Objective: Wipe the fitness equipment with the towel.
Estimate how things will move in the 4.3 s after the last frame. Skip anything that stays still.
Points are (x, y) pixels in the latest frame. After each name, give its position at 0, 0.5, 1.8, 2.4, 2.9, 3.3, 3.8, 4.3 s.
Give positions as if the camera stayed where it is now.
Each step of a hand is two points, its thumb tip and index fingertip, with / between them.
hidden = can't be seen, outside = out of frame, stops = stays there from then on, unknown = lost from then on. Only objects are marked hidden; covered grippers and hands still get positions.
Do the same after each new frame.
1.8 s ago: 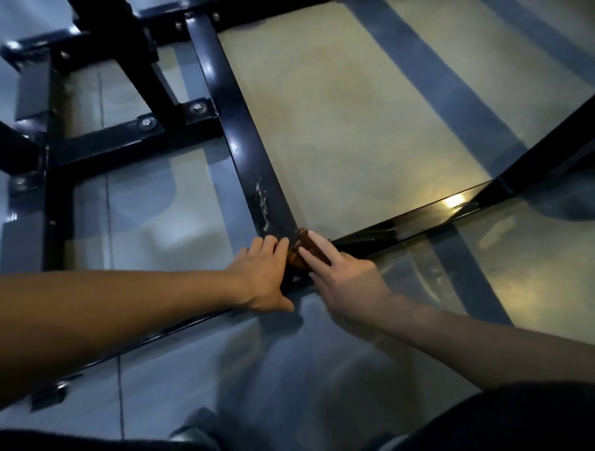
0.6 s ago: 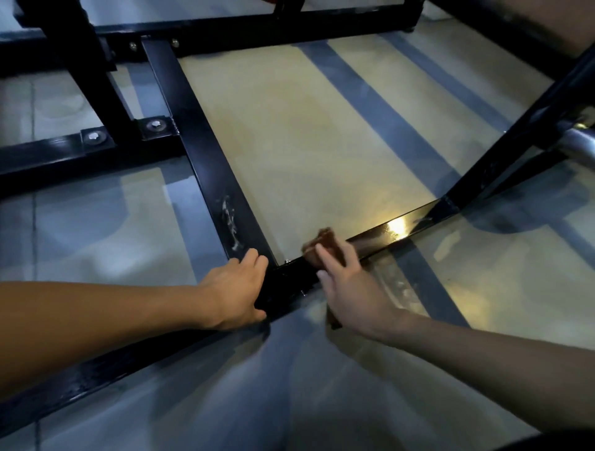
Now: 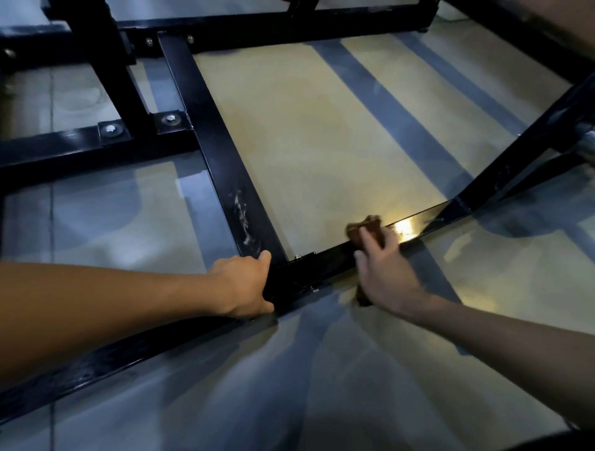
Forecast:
brown folded towel: (364, 238) (396, 235) (407, 229) (404, 231) (340, 263) (355, 244) (407, 232) (375, 252)
left hand: (274, 301)/(259, 267) (274, 305)/(257, 271) (276, 308)/(282, 264) (280, 303)/(275, 269) (279, 305)/(276, 268) (280, 304)/(277, 265) (279, 303)/(274, 266) (278, 303)/(273, 269)
right hand: (355, 252)/(359, 228) (398, 250)/(394, 223) (408, 241)/(408, 220) (409, 250)/(401, 221) (364, 285)/(340, 256) (354, 263)/(350, 237) (417, 243)/(409, 223) (372, 234)/(361, 243)

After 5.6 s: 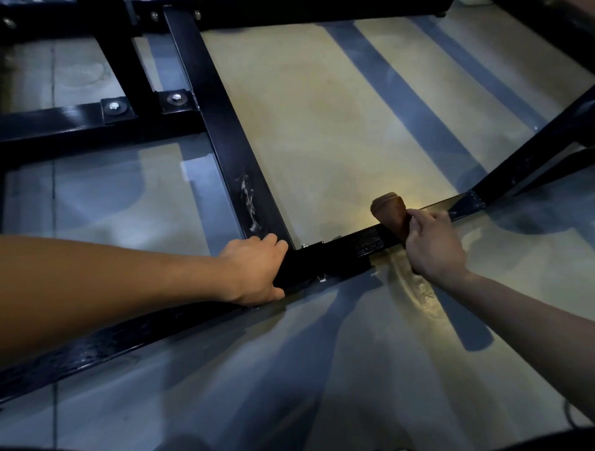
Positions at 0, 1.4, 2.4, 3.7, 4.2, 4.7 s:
brown folded towel: (395, 219) (353, 237) (431, 217) (446, 208) (399, 236) (434, 219)
left hand: (285, 291)/(277, 256) (305, 273)/(292, 238) (332, 276)/(326, 252) (354, 266)/(342, 234) (345, 274)/(339, 249) (335, 272)/(329, 247)
right hand: (413, 218)/(409, 211) (356, 252)/(362, 219) (437, 221)/(448, 209) (465, 212)/(453, 193) (411, 244)/(406, 217) (438, 231)/(442, 207)

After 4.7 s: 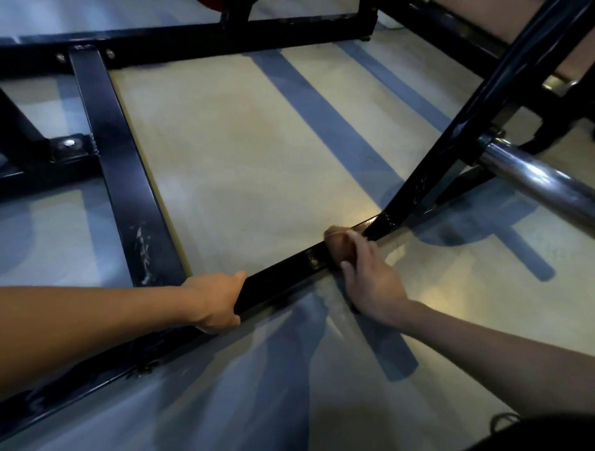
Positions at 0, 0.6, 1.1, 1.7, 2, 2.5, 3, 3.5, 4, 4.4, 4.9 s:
brown folded towel: (340, 248) (313, 250) (374, 226) (366, 225) (278, 272) (308, 251) (312, 289) (301, 278) (271, 264) (365, 220) (293, 266)
left hand: (239, 319)/(236, 290) (239, 318)/(237, 291) (240, 317)/(235, 290) (248, 311)/(238, 289) (247, 313)/(237, 286) (254, 314)/(239, 279) (286, 311)/(296, 275) (314, 301)/(308, 293) (261, 302)/(240, 277) (243, 314)/(234, 290) (246, 316)/(236, 279)
right hand: (344, 261)/(348, 235) (321, 265)/(321, 240) (378, 240)/(383, 223) (373, 233)/(377, 218) (298, 280)/(284, 256) (317, 265)/(316, 240) (298, 255)/(286, 281) (302, 262)/(285, 274) (296, 297)/(275, 257) (381, 257)/(375, 212) (334, 294)/(301, 257)

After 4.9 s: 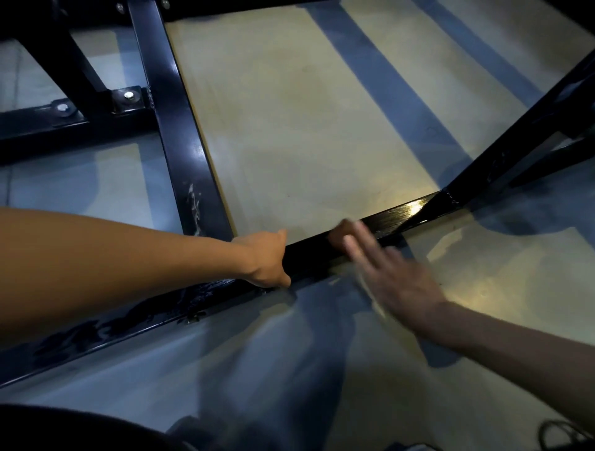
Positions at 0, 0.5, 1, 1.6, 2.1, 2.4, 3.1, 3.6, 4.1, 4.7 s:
brown folded towel: (341, 236) (319, 238) (431, 201) (435, 203) (431, 207) (366, 228) (363, 211) (259, 188) (190, 232) (184, 171)
left hand: (289, 281)/(280, 244) (287, 281)/(280, 260) (294, 279)/(282, 258) (294, 277)/(285, 256) (293, 276)/(283, 256) (293, 276)/(284, 256) (241, 222)/(235, 224) (125, 270)/(126, 299) (126, 272)/(126, 299) (127, 274)/(123, 301)
right hand: (383, 270)/(352, 228) (351, 283)/(325, 233) (440, 244)/(445, 193) (446, 239)/(456, 190) (452, 235)/(448, 191) (379, 260)/(382, 209) (370, 217)/(357, 205) (260, 179)/(257, 192) (204, 227)/(178, 210) (206, 177)/(185, 157)

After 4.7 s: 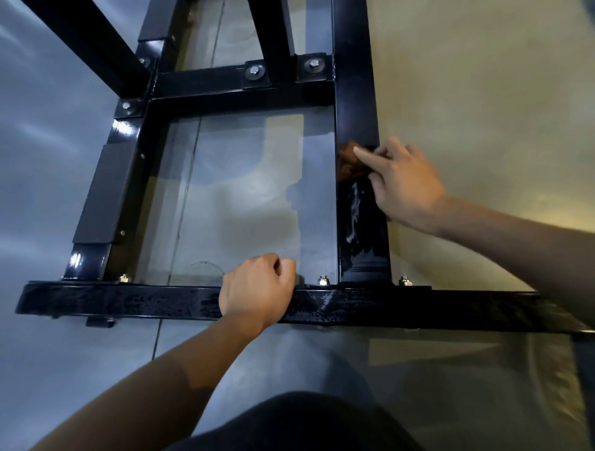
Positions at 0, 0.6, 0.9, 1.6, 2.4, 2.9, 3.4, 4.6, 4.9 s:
brown folded towel: (353, 163) (361, 137) (355, 225) (349, 165) (360, 142) (354, 257) (348, 156) (341, 139) (340, 254)
right hand: (375, 175)/(359, 147) (382, 139)/(364, 116) (377, 233)/(355, 210) (366, 174)/(350, 149) (378, 147)/(362, 121) (379, 258)/(350, 242) (365, 163)/(349, 141) (360, 144)/(341, 124) (366, 253)/(335, 232)

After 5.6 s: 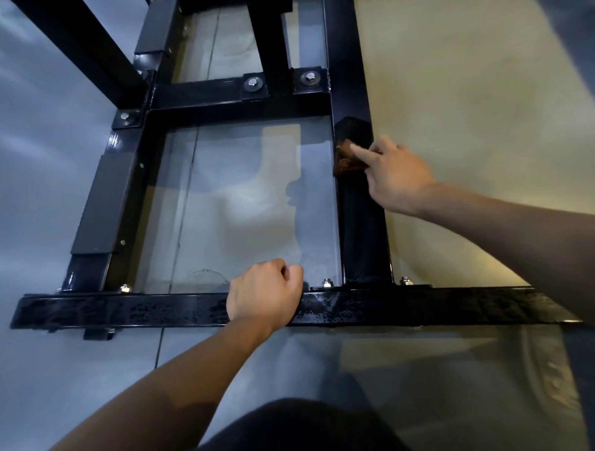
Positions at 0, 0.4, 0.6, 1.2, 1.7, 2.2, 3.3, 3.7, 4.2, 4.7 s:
brown folded towel: (350, 159) (359, 237) (380, 240) (338, 200) (325, 238) (319, 161) (328, 158) (329, 152) (332, 187) (336, 269)
right hand: (370, 168)/(354, 143) (375, 251)/(359, 216) (376, 236)/(365, 225) (354, 190)/(347, 183) (343, 240)/(324, 212) (335, 167)/(326, 146) (345, 159)/(335, 138) (344, 158)/(340, 138) (351, 188)/(337, 167) (359, 277)/(337, 252)

